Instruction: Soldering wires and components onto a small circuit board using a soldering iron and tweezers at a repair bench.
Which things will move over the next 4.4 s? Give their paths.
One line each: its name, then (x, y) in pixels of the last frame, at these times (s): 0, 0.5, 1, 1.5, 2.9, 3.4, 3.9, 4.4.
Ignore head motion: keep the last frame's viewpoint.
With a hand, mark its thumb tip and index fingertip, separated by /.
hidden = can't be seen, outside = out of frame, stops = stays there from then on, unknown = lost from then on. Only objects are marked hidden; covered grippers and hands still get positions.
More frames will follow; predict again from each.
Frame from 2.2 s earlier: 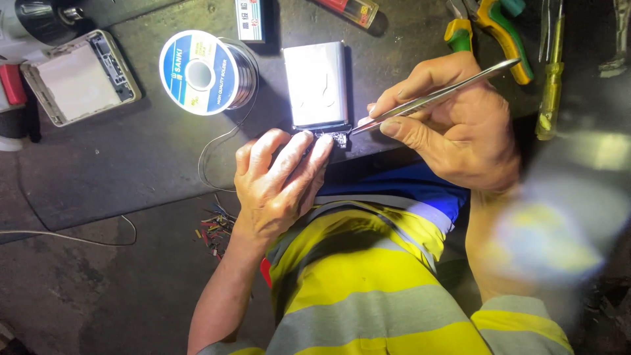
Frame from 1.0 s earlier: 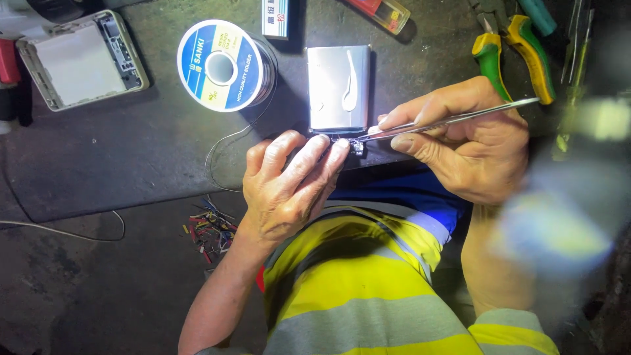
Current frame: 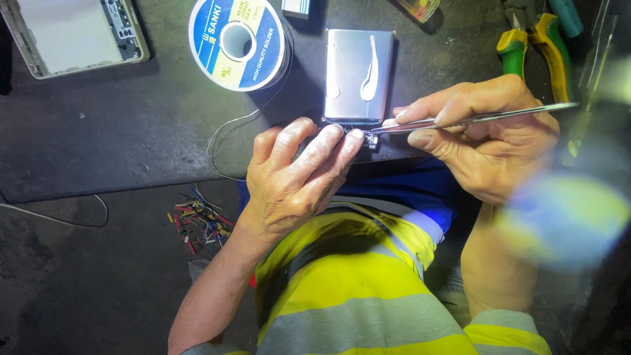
metal tweezers: (473, 118) (473, 121) (472, 120) (476, 118) (472, 121) (473, 122) (475, 119) (442, 200)
small black circuit board: (361, 140) (361, 141) (361, 140) (361, 139) (360, 141) (359, 140) (360, 141) (376, 140)
left hand: (350, 148)/(359, 133) (350, 146)/(357, 133) (350, 145)/(358, 133) (350, 145)/(357, 132) (349, 144)/(355, 133) (350, 146)/(355, 134) (351, 152)/(351, 127) (374, 154)/(367, 133)
right hand: (411, 132)/(451, 115) (411, 136)/(452, 118) (409, 136)/(448, 121) (412, 128)/(456, 116) (411, 125)/(456, 119) (408, 122)/(455, 122) (419, 123)/(464, 115) (420, 188)/(431, 196)

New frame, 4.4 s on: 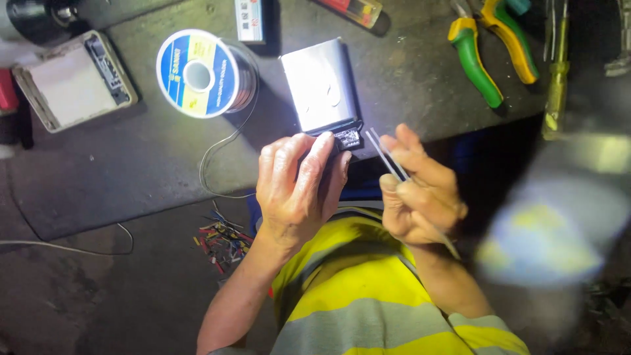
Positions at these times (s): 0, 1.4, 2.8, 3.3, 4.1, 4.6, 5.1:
metal tweezers: (410, 189) (389, 193) (397, 191) (400, 192) (468, 75) (459, 79) (456, 80)
small black circuit board: (340, 141) (352, 134) (353, 135) (352, 134) (351, 137) (352, 133) (353, 132)
left hand: (341, 155)/(330, 136) (347, 155)/(349, 134) (345, 155)/(354, 135) (345, 156)/(352, 136) stops
right hand: (387, 180)/(400, 187) (368, 175)/(364, 188) (374, 173)/(372, 183) (377, 172)/(378, 181) (412, 105)/(447, 74) (401, 106)/(435, 79) (397, 108)/(429, 80)

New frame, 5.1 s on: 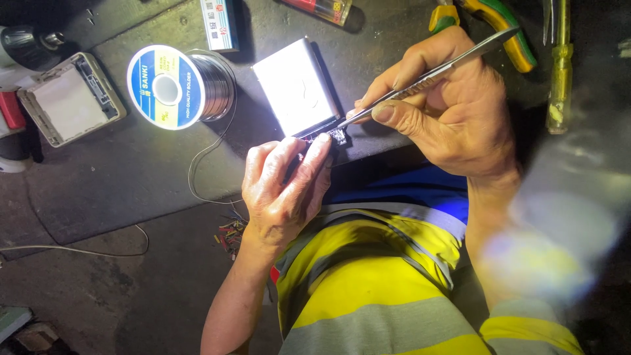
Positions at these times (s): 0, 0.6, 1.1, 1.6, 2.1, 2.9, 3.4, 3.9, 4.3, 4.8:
metal tweezers: (429, 77) (425, 93) (409, 119) (407, 107) (418, 102) (421, 101) (423, 97) (465, 128) (444, 116) (411, 71)
left hand: (323, 157)/(325, 141) (323, 158)/(322, 140) (325, 162)/(309, 148) (307, 159)/(304, 144) (317, 145)/(314, 139) (323, 140)/(312, 133) (323, 142)/(312, 131) (318, 147)/(310, 134) (319, 168)/(304, 150) (332, 162)/(321, 146)
right hand: (370, 110)/(400, 79) (369, 123)/(399, 97) (358, 139)/(373, 121) (358, 125)/(380, 127) (361, 123)/(390, 122) (365, 122)/(396, 109) (364, 119)/(398, 104) (426, 130)/(457, 127) (387, 126)/(398, 120) (370, 117)/(388, 80)

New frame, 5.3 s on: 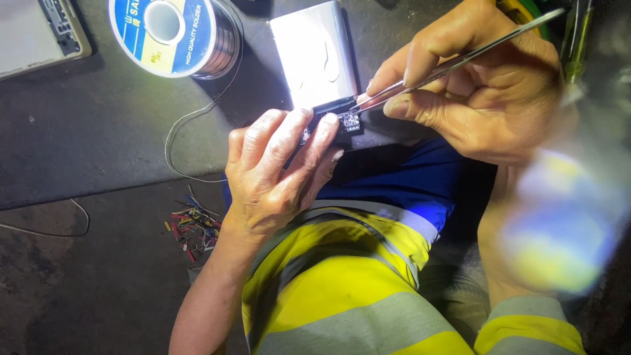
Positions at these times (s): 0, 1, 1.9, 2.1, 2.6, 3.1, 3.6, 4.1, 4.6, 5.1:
right hand: (379, 105)/(410, 99) (376, 96)/(415, 84) (378, 96)/(415, 84) (376, 100)/(415, 79) (374, 96)/(415, 94) (376, 97)/(417, 85) (377, 96)/(420, 83) (374, 93)/(420, 94) (374, 90)/(420, 102) (372, 90)/(419, 106)

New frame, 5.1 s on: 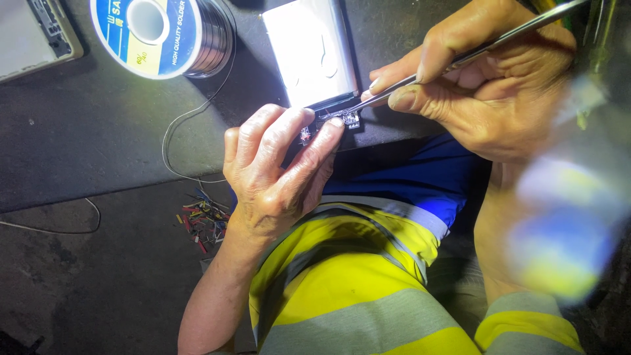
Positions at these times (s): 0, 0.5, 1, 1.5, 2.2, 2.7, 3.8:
metal tweezers: (461, 59) (463, 61) (461, 58) (465, 40) (430, 20) (422, 19) (422, 19)
small black circuit board: (330, 125) (332, 125) (332, 125) (338, 123) (335, 122) (332, 125) (332, 146)
left hand: (330, 140)/(336, 125) (330, 140)/(337, 126) (326, 134)/(336, 115) (329, 135)/(339, 116) (331, 144)/(338, 120) (329, 146)/(333, 123) (315, 204)/(306, 202)
right hand: (373, 85)/(423, 101) (372, 84)/(422, 99) (376, 83)/(417, 106) (420, 56)/(456, 34) (418, 50)/outside (407, 44)/outside outside

